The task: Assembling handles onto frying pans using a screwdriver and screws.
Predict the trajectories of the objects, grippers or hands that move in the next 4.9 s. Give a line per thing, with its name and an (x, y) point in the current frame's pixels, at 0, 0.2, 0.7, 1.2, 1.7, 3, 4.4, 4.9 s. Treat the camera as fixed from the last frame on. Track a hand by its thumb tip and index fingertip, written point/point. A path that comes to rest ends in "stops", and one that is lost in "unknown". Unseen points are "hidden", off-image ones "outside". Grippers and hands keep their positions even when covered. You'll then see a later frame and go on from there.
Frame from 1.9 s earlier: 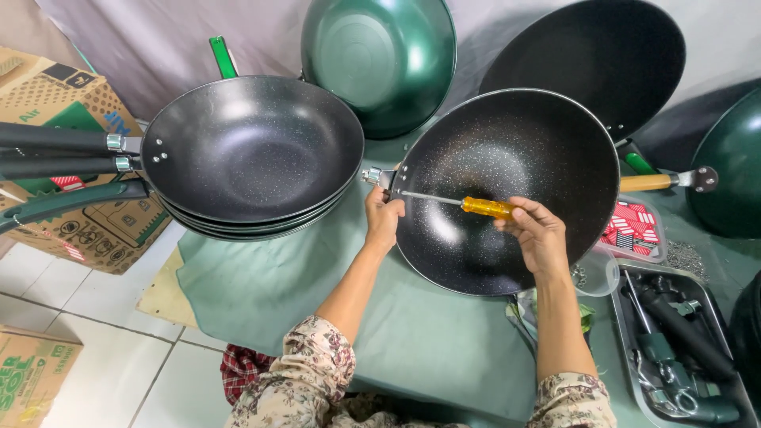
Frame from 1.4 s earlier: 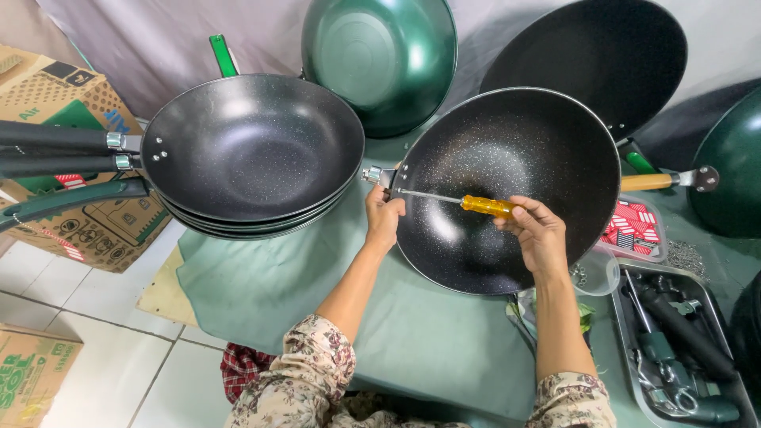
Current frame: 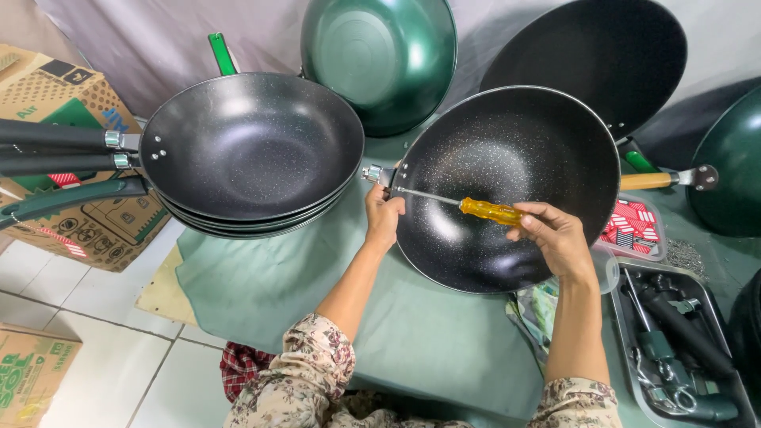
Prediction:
right hand: (521, 222)/(518, 206) (517, 226)/(518, 206) (517, 225)/(516, 207) (516, 222)/(517, 205) (514, 222)/(515, 204) (523, 210)/(515, 201) (522, 206)/(519, 193) (522, 210)/(522, 191)

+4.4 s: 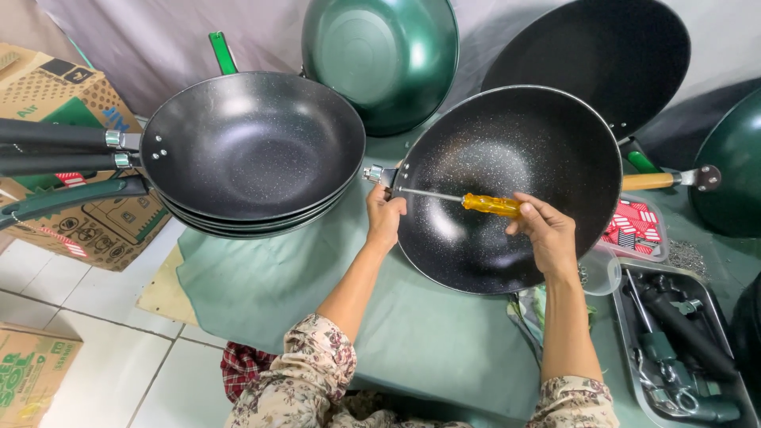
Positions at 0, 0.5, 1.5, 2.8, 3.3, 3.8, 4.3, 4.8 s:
left hand: (402, 212)/(403, 189) (402, 212)/(402, 187) (403, 213)/(402, 190) (400, 221)/(400, 197) (399, 222)/(399, 198) (402, 220)/(401, 204) stops
right hand: (523, 207)/(519, 194) (523, 211)/(523, 192) (525, 216)/(522, 197) (520, 216)/(514, 205) (521, 217)/(513, 205) (520, 218)/(516, 202) (515, 225)/(515, 204) (514, 225)/(515, 203)

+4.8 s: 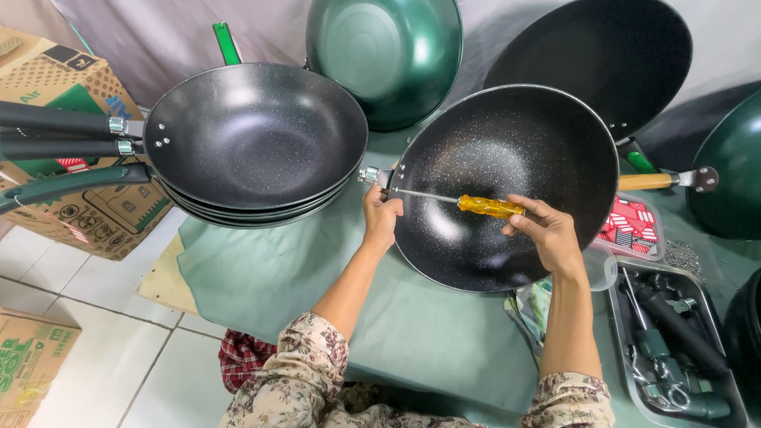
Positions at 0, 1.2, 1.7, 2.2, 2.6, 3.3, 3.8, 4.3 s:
right hand: (512, 220)/(513, 198) (517, 208)/(506, 202) (510, 217)/(509, 197) (517, 205)/(505, 203) (509, 218)/(508, 196) stops

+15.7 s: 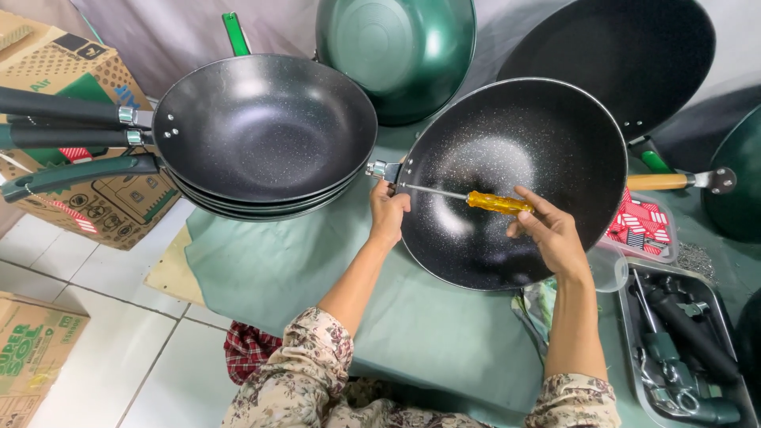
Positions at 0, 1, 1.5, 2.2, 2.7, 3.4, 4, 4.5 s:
yellow-handled screwdriver: (473, 199) (471, 199) (471, 202) (473, 200) (486, 207) (597, 317) (633, 363) (595, 338)
left hand: (408, 209)/(407, 187) (405, 208)/(405, 188) (406, 209)/(406, 189) (406, 210)/(406, 185) (408, 209)/(408, 186) (411, 211)/(397, 204) (410, 217)/(405, 201) (410, 217)/(401, 207)
right hand: (522, 214)/(519, 189) (527, 202)/(514, 195) (527, 200)/(512, 205) (525, 201)/(513, 198) (539, 209)/(526, 204) (652, 353)/(652, 341) (654, 393)/(656, 385) (581, 372)/(587, 355)

